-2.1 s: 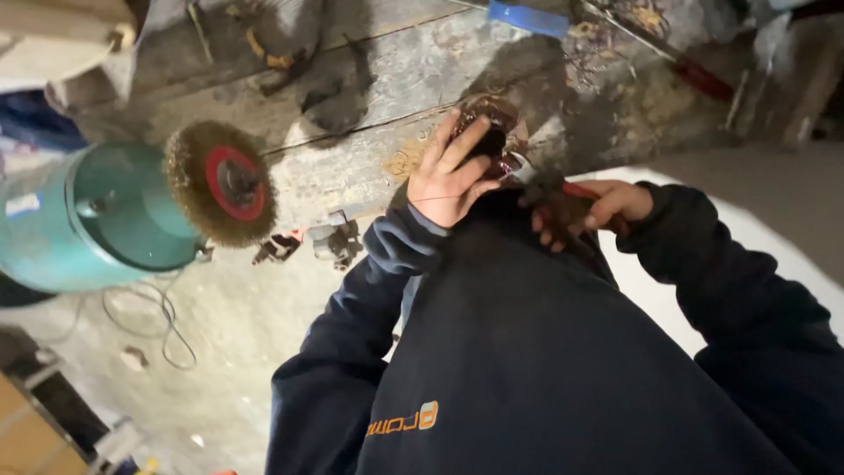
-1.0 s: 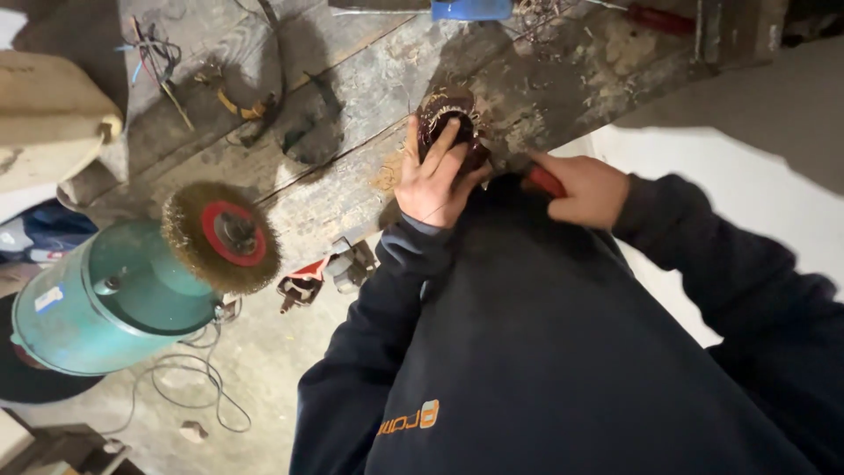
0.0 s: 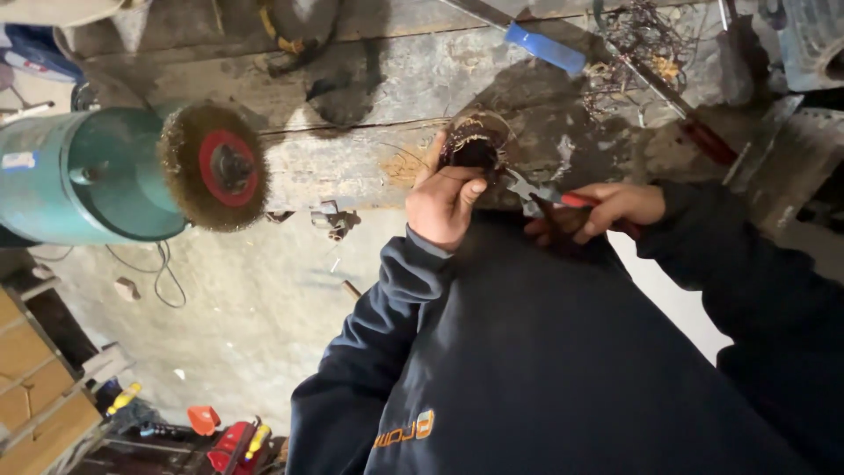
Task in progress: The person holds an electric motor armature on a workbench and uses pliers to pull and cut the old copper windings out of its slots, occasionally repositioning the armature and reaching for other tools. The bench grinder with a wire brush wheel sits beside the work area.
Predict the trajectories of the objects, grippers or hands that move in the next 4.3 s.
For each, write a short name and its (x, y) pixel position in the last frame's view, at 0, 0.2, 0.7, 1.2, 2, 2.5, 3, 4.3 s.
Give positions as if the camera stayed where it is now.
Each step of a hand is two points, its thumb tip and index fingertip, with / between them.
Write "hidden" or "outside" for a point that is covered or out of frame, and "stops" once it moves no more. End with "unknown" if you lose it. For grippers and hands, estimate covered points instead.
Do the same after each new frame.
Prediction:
round motor stator core: (476, 145) (477, 149) (479, 148) (483, 150) (489, 179) (489, 178) (474, 175) (474, 174)
red and black pliers: (550, 202) (550, 201) (552, 206) (546, 204) (525, 237) (524, 227) (523, 226) (533, 232)
left hand: (485, 181)/(477, 172) (484, 177)/(474, 176) (497, 180)/(487, 169) (497, 195)/(484, 180) (492, 223)/(507, 175) (495, 221)/(508, 166) (485, 218)/(483, 169) (479, 226)/(466, 194)
right hand: (596, 232)/(540, 224) (601, 232)/(543, 226) (595, 237)/(537, 224) (592, 231)/(535, 225) (535, 277)/(516, 240) (523, 259)/(536, 207) (551, 253)/(498, 248) (563, 266)/(499, 238)

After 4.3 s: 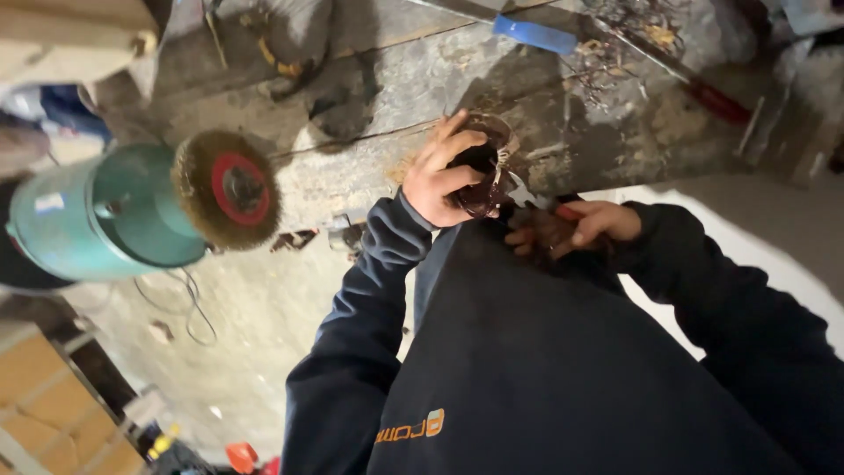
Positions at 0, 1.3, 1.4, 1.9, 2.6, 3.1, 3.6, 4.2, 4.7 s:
round motor stator core: (483, 161) (500, 149) (498, 148) (471, 181) (481, 182) (468, 158) (477, 164) (463, 151) (472, 153)
red and black pliers: (549, 214) (492, 222) (476, 222) (621, 237) (627, 232) (531, 197) (517, 205) (527, 200) (531, 183)
tangled copper wire bundle: (488, 201) (450, 201) (434, 200) (428, 215) (444, 190) (437, 196) (459, 162) (459, 113) (462, 125)
bent white insulation strip: hidden (447, 178) (433, 177) (381, 133) stops
left hand: (493, 212)/(477, 181) (503, 184)/(507, 162) (496, 180)/(499, 155) (478, 214)/(476, 192) (494, 164)/(502, 141) (477, 154)/(446, 171) (519, 171)/(481, 159) (503, 115)/(494, 100) (502, 119)/(482, 109)
right hand: (582, 243)/(515, 225) (520, 254)/(501, 197) (507, 250)/(497, 190) (623, 274)/(602, 250) (608, 265)/(599, 219) (546, 218)/(555, 171) (518, 216)/(529, 184) (534, 221)/(538, 167) (541, 223)/(531, 180)

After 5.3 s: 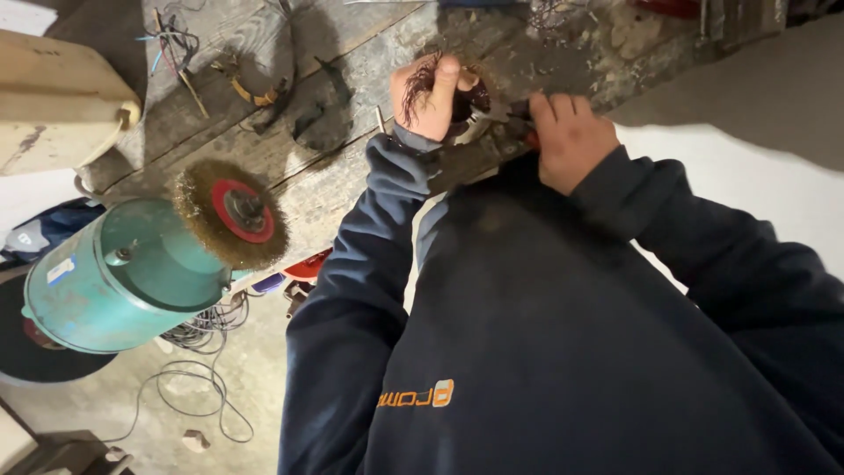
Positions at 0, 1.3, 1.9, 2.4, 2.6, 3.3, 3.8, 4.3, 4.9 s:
round motor stator core: (464, 96) (455, 97) (459, 99) (454, 112) (440, 96) (441, 99) (451, 92) (455, 123) (455, 123)
red and black pliers: (517, 120) (562, 128) (561, 72) stops
tangled copper wire bundle: (421, 87) (404, 86) (464, 183) (426, 212) (402, 153) (308, 304) (448, 82) (455, 55) (420, 108)
left hand: (453, 60)/(464, 81) (416, 60)/(445, 115) (519, 175)/(501, 178) (442, 180)/(459, 203) (455, 163)/(455, 175) (356, 238)/(352, 245) (469, 67)/(445, 54) (443, 81)/(435, 75) (436, 99)/(497, 95)
right hand: (541, 137)/(534, 96) (577, 158)/(568, 101) (406, 110)/(413, 85) (411, 92)/(430, 96) (417, 106)/(429, 102) (445, 105)/(443, 97) (454, 135)/(469, 152) (508, 63)/(487, 92) (467, 157)/(471, 138)

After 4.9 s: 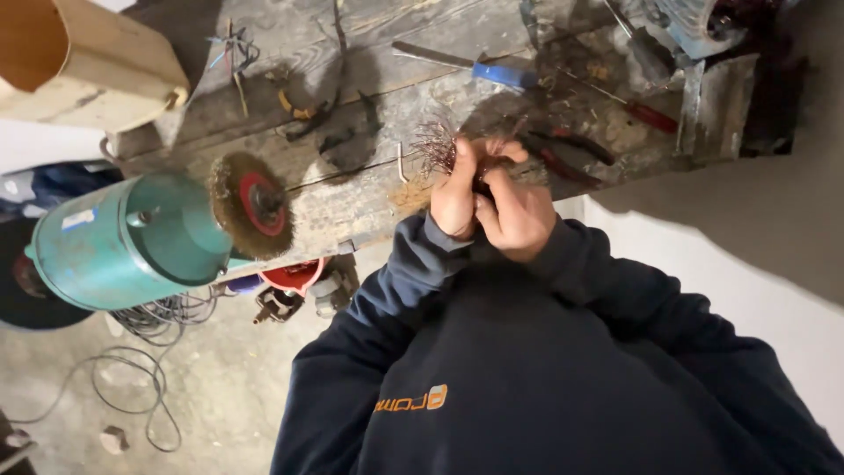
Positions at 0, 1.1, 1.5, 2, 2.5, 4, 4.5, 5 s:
round motor stator core: (491, 165) (491, 165) (491, 165) (491, 165) (491, 165) (491, 165) (462, 193) (452, 191)
red and black pliers: (561, 150) (561, 150) (561, 150) (561, 150) (561, 150) (561, 150) (561, 150) (537, 166)
tangled copper wire bundle: (446, 148) (504, 213) (495, 243) (489, 236) (483, 231) (755, 181) hidden hidden
left hand: (462, 144)/(513, 153) (503, 226)/(517, 180) (501, 262)/(521, 203) (490, 289)/(515, 262) (490, 244)/(492, 223) (555, 183)/(577, 133) (446, 211)/(437, 168) (463, 226)/(443, 175)
right hand: (477, 198)/(483, 183) (512, 230)/(502, 199) (486, 249)/(497, 194) (506, 269)/(477, 261) (508, 227)/(507, 216) (753, 194)/(762, 182) (816, 165)/(828, 157) (531, 195)/(547, 145)

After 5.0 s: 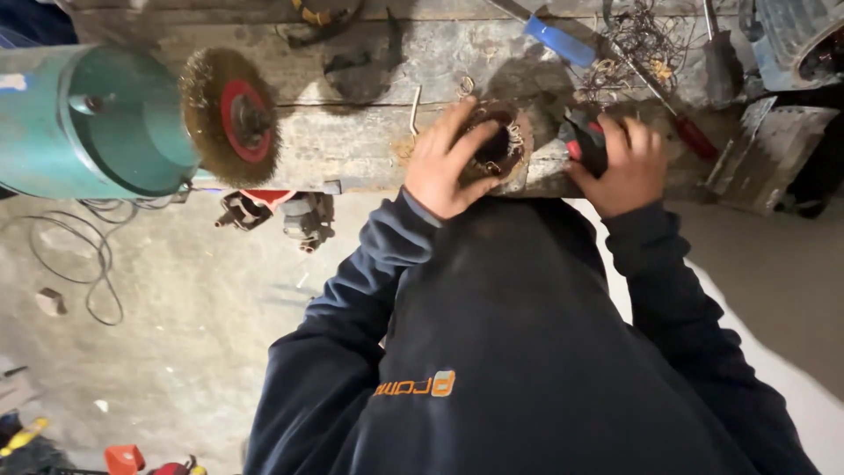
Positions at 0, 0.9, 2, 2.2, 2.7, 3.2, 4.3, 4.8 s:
round motor stator core: (493, 145) (481, 144) (504, 136) (504, 140) (514, 135) (517, 132) (518, 152) (520, 139)
red and black pliers: (583, 139) (606, 138) stops
red-handled screwdriver: (675, 116) (656, 115) (572, 201) (564, 204) (554, 196) (541, 192) (546, 129) (546, 129)
left hand: (494, 187)/(490, 125) (435, 182)/(424, 172) (495, 185)/(517, 91) (490, 184)/(525, 96) (499, 187)/(533, 83) (500, 184)/(541, 90) (522, 198)/(509, 105) (517, 180)/(520, 102)
right hand: (568, 169)/(604, 118) (665, 125)/(669, 116) (576, 219)/(574, 196) (565, 214)/(566, 198) (550, 200)/(552, 202) (537, 196)/(533, 206) (514, 184)/(536, 170) (511, 175)/(535, 168)

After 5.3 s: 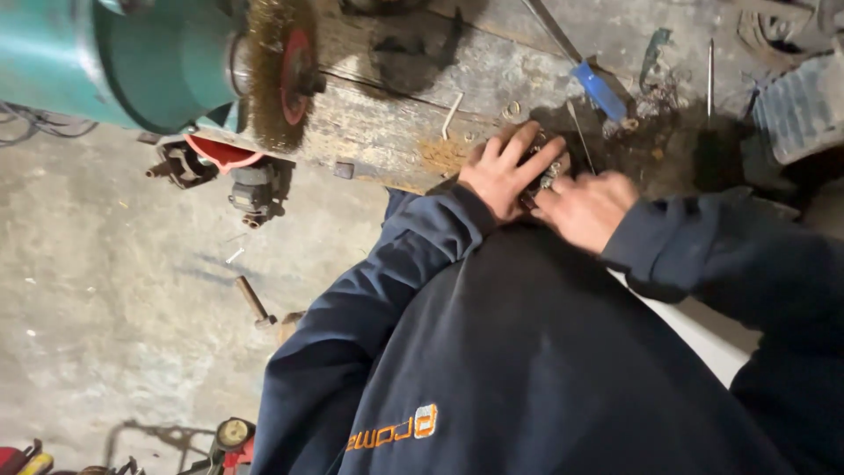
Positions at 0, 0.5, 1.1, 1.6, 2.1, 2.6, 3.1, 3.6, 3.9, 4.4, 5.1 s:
round motor stator core: (543, 169) (550, 169) (551, 181) (546, 186) (564, 184) (565, 179) (560, 174) (554, 174) (539, 150) stops
small hank of copper wire: hidden hidden hidden hidden (551, 234) (567, 241) (586, 250) (609, 261) (594, 238) (524, 184) (478, 169)
left hand: (532, 212)/(561, 142) (535, 200)/(557, 132) (539, 221)/(564, 140) (537, 201)/(565, 144) (543, 218)/(569, 143) (559, 189)/(574, 143) (549, 177)/(574, 136) (543, 198)/(572, 134) (585, 256)/(616, 210) (509, 180)/(512, 195) (466, 179)/(493, 154)
right hand: (543, 212)/(557, 208) (520, 220)/(544, 208) (545, 240)/(582, 242) (541, 209)/(573, 205) (553, 258)/(567, 242) (527, 262)/(536, 246) (530, 220)/(538, 240) (809, 293)/(747, 329) (761, 245)/(693, 281) (570, 227)/(553, 189) (482, 175)/(479, 170)

